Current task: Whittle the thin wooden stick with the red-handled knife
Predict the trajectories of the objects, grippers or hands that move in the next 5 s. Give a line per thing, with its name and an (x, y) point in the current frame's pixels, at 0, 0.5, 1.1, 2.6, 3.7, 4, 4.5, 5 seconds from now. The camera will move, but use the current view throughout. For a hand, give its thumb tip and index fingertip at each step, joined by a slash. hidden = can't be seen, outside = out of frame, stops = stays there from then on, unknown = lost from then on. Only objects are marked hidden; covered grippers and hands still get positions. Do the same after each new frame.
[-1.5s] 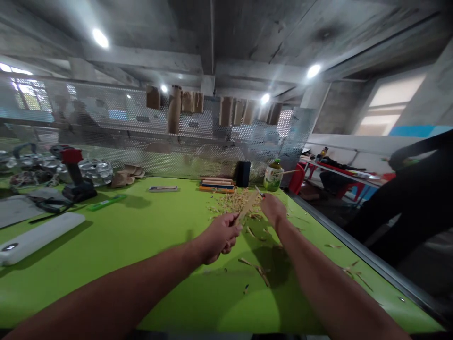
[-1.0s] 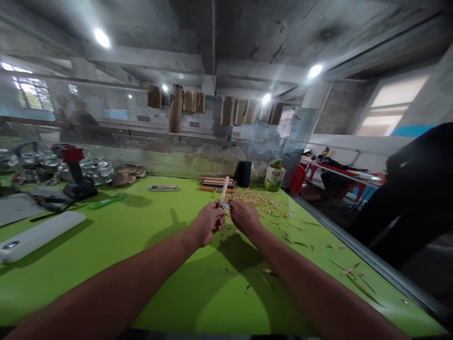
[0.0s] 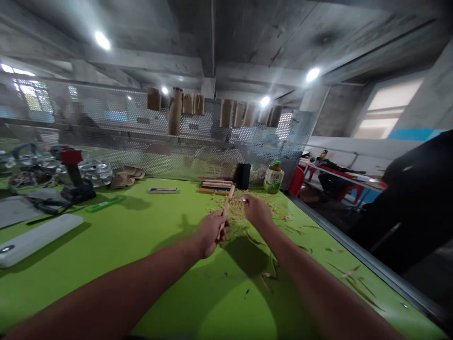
thin wooden stick: (226, 208) (224, 204) (231, 211) (218, 222) (231, 225) (220, 217) (238, 229) (221, 220)
red-handled knife: (246, 200) (232, 206) (260, 198) (232, 205) (250, 202) (229, 209) (256, 200) (231, 207)
left hand: (228, 218)/(231, 219) (229, 216)/(231, 215) (231, 221)/(234, 224) (228, 218)/(231, 215) (235, 221)/(239, 213) (226, 212)/(228, 210) (244, 227)/(246, 216) (228, 215)/(231, 212)
right hand: (247, 204)/(243, 200) (234, 208)/(232, 209) (254, 193)/(252, 195) (239, 204)/(237, 204) (250, 204)/(246, 202) (230, 212)/(228, 213) (256, 202)/(253, 202) (233, 210)/(231, 211)

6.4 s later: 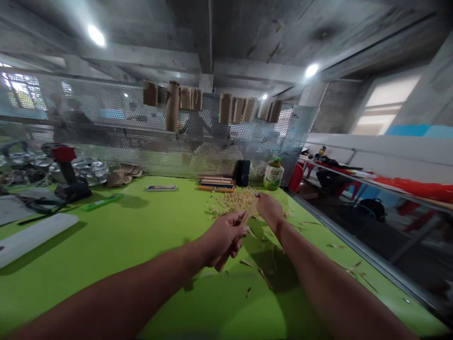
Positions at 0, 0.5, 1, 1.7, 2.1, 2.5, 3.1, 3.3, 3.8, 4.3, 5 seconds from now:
thin wooden stick: (239, 230) (221, 220) (225, 219) (230, 222) (219, 216) (221, 219) (223, 220) (220, 218) (235, 227) (219, 220) (219, 218)
red-handled knife: (258, 196) (233, 202) (250, 197) (248, 196) (232, 206) (234, 202) (248, 197) (233, 205) (255, 197) (231, 202) (230, 204)
left hand: (245, 229)/(248, 217) (228, 215)/(232, 211) (232, 217)/(236, 212) (236, 221)/(238, 212) (224, 212)/(228, 208) (229, 216)/(233, 210) (230, 218)/(230, 205) (227, 214)/(230, 206) (240, 229)/(242, 214) (226, 215)/(231, 207) (227, 212)/(229, 209)
right hand: (258, 200)/(255, 200) (235, 205)/(232, 206) (250, 200)/(246, 197) (251, 200)/(247, 200) (234, 207)/(231, 206) (237, 203)/(236, 203) (250, 199)/(247, 197) (235, 206)/(233, 206) (256, 199)/(252, 200) (233, 205)/(231, 204) (232, 206)/(231, 206)

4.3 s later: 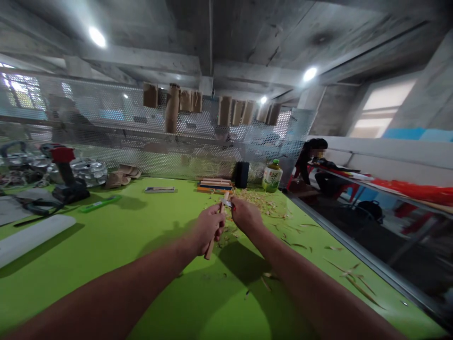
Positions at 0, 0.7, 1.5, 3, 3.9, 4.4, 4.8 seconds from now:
thin wooden stick: (218, 222) (218, 220) (222, 225) (223, 223) (217, 219) (237, 230) (217, 224)
red-handled knife: (229, 204) (229, 206) (247, 198) (238, 199) (228, 207) (258, 197) (233, 204)
left hand: (225, 217)/(229, 209) (225, 214)/(228, 211) (228, 217)/(230, 208) (228, 217)/(233, 213) (224, 213)/(226, 215) (240, 228)/(242, 216) (223, 214)/(228, 214)
right hand: (231, 207)/(230, 206) (231, 208)/(229, 208) (248, 201)/(244, 197) (240, 202)/(237, 202) (230, 208)/(229, 209) (257, 200)/(254, 201) (235, 207)/(232, 207)

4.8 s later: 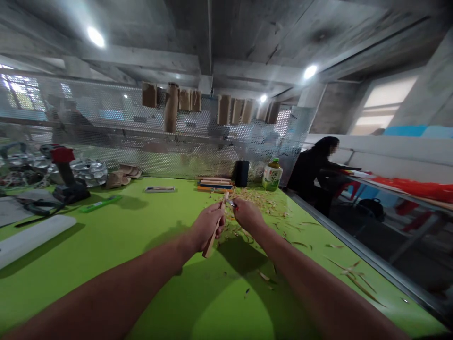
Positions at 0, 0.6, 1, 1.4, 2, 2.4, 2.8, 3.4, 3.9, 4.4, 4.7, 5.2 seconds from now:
thin wooden stick: (217, 223) (220, 224) (220, 221) (218, 221) (224, 224) (217, 219) (219, 223) (225, 227) (223, 217) (215, 213) stops
red-handled knife: (233, 203) (235, 200) (242, 199) (229, 206) (253, 196) (228, 206) (235, 200) (251, 200) (251, 200) (225, 210) (231, 200) (224, 208)
left hand: (223, 213)/(228, 213) (228, 214)/(232, 214) (230, 216)/(229, 204) (227, 213)/(231, 211) (232, 217)/(237, 210) (227, 213)/(228, 212) (231, 219)/(233, 217) (234, 223)/(235, 221) (230, 220)/(229, 220) (225, 214)/(223, 213) (227, 216)/(228, 215) (226, 214)/(225, 211)
right hand: (234, 206)/(232, 206) (237, 202)/(234, 200) (243, 202)/(240, 200) (233, 207)/(230, 206) (253, 199)/(250, 199) (230, 209)/(227, 209) (241, 200)/(237, 199) (243, 192)/(237, 198) (241, 191)/(241, 198) (228, 212)/(225, 211) (236, 202)/(234, 202) (228, 209)/(225, 210)

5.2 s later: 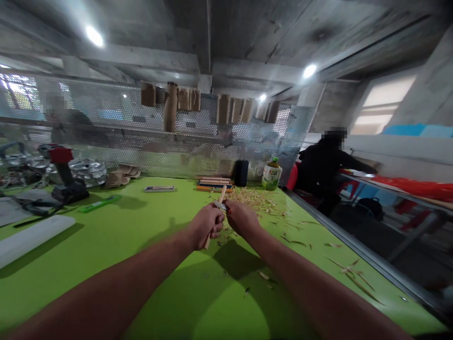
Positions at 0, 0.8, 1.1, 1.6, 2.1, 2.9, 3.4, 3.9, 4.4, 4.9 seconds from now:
thin wooden stick: (216, 215) (219, 216) (219, 216) (233, 225) (219, 213) (219, 217) (226, 220) (218, 216) (219, 215) (237, 229)
red-handled knife: (224, 207) (241, 200) (228, 205) (259, 194) (229, 204) (236, 201) (245, 192) (229, 206) (229, 204) (260, 194)
left hand: (225, 213)/(225, 211) (228, 215)/(230, 212) (228, 212)/(227, 212) (240, 224)/(243, 228) (228, 212)/(226, 211) (224, 210)/(229, 210) (234, 220)/(237, 217) (224, 214)/(226, 208) (227, 215)/(229, 211) (240, 225)/(243, 214)
right hand: (228, 209)/(225, 209) (241, 202)/(238, 199) (231, 207)/(229, 209) (259, 196)/(256, 196) (232, 206)/(230, 208) (238, 203)/(234, 201) (250, 199)/(246, 199) (230, 208)/(228, 209) (234, 205)/(232, 206) (259, 198)/(256, 199)

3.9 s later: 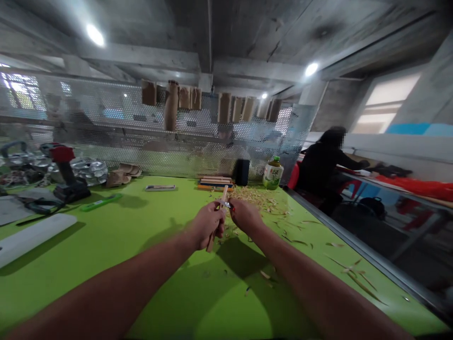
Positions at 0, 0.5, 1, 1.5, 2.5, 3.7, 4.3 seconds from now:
thin wooden stick: (219, 215) (220, 215) (238, 229) (220, 214) (237, 219) (243, 231) (222, 205)
red-handled knife: (229, 205) (229, 203) (261, 194) (231, 205) (262, 196) (262, 197) (229, 206)
left hand: (224, 214)/(227, 207) (228, 215)/(230, 211) (241, 224)/(243, 214) (228, 215)/(230, 210) (241, 228)/(243, 215) (247, 238)/(248, 222) (228, 212)/(227, 209)
right hand: (231, 207)/(229, 208) (235, 204)/(233, 205) (260, 197)/(257, 198) (233, 207)/(232, 208) (260, 198)/(258, 199) (260, 199)/(258, 200) (231, 208)/(229, 210)

